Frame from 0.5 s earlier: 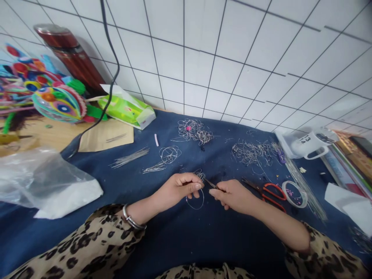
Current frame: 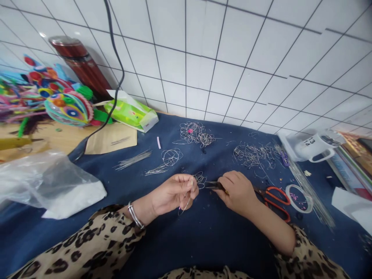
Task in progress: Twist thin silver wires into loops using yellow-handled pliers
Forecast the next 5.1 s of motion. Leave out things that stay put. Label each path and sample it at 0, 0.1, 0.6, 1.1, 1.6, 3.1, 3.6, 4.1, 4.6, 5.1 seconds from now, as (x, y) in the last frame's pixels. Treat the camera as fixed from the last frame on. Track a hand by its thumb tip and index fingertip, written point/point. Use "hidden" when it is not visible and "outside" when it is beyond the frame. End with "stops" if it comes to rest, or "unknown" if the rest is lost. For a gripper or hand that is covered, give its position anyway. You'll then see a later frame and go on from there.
silver wire loop with pink beads: (187, 200) (187, 200) (190, 201) (190, 200) (193, 199) (196, 194) (196, 194) (197, 195) (200, 193) (201, 197)
left hand: (194, 183)/(193, 191) (195, 183)/(193, 191) (198, 183)/(197, 190) (198, 183)/(196, 191) (198, 180)/(198, 188) (197, 180)/(197, 183) (197, 181)/(198, 183) (199, 182)/(200, 184) (202, 186)/(204, 181) (202, 187)/(206, 187)

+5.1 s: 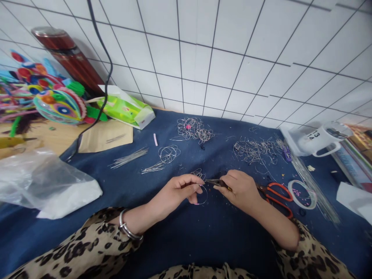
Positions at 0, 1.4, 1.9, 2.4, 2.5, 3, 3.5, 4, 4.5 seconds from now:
silver wire loop with pink beads: (199, 195) (197, 198) (197, 201) (198, 198) (198, 198) (197, 197) (194, 184) (196, 189) (199, 195)
left hand: (199, 185)/(204, 184) (200, 186)/(202, 187) (201, 188)/(202, 190) (201, 189)/(203, 190) (201, 189)/(202, 191) (201, 189)/(202, 191) (194, 180)/(196, 183) (195, 183)/(198, 186) (197, 185)/(200, 187)
right hand: (217, 187)/(225, 186) (216, 188)/(223, 188) (209, 189)/(215, 192) (208, 182)/(212, 187) (208, 182)/(212, 187) (208, 182)/(214, 189) (215, 184)/(221, 189) (214, 188)/(219, 191) (213, 189)/(220, 193)

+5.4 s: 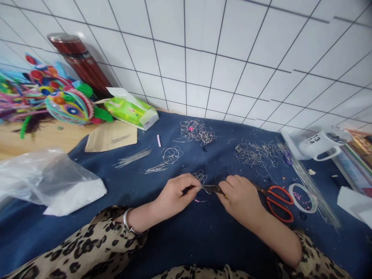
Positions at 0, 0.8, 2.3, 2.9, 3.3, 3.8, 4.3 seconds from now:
silver wire loop with pink beads: (202, 195) (200, 201) (201, 195) (201, 195) (201, 195) (201, 200) (201, 203)

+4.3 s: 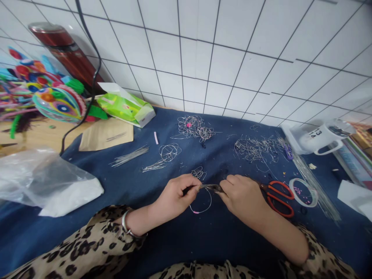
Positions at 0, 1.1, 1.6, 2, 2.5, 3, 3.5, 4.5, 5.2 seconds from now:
yellow-handled pliers: (220, 188) (220, 189) (223, 185) (225, 185) (223, 187) (220, 195) (225, 191) (209, 177) (208, 170)
silver wire loop with pink beads: (201, 201) (201, 201) (200, 199) (199, 196) (201, 199) (200, 204) (198, 202) (196, 190) (199, 190)
left hand: (197, 187)/(201, 191) (195, 188)/(200, 192) (196, 186)/(198, 190) (196, 183)/(197, 188) (196, 187)/(200, 191) (201, 188)/(203, 193) (199, 186)/(201, 192) (194, 177)/(196, 181) (199, 177)/(199, 183)
right hand: (221, 190)/(226, 193) (222, 190)/(227, 194) (222, 186)/(228, 188) (224, 186)/(229, 187) (222, 188)/(228, 191) (216, 197)/(223, 198) (223, 193)/(227, 193) (201, 178)/(202, 178) (198, 174)/(201, 177)

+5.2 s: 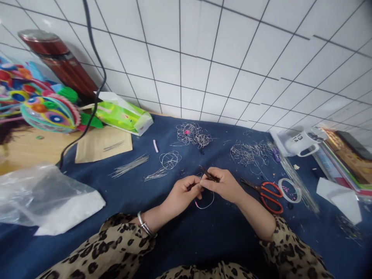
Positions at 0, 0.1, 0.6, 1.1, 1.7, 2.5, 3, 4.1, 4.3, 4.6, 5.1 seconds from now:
yellow-handled pliers: (212, 177) (213, 176) (221, 183) (223, 186) (217, 183) (217, 182) (217, 183) stops
left hand: (203, 184)/(203, 189) (204, 184)/(204, 190) (203, 182)/(204, 186) (203, 183)/(204, 187) (197, 182)/(200, 185) (196, 182)/(198, 185) (196, 181)/(198, 185) (195, 182)/(199, 186) stops
right hand: (204, 182)/(205, 183) (205, 181)/(206, 183) (218, 186)/(223, 187) (222, 188)/(226, 188) (218, 185)/(222, 186) (218, 184)/(221, 185) (220, 183)/(221, 186) (221, 184)/(221, 186) (220, 185)/(222, 187) (221, 186)/(221, 188) (215, 189)/(222, 189)

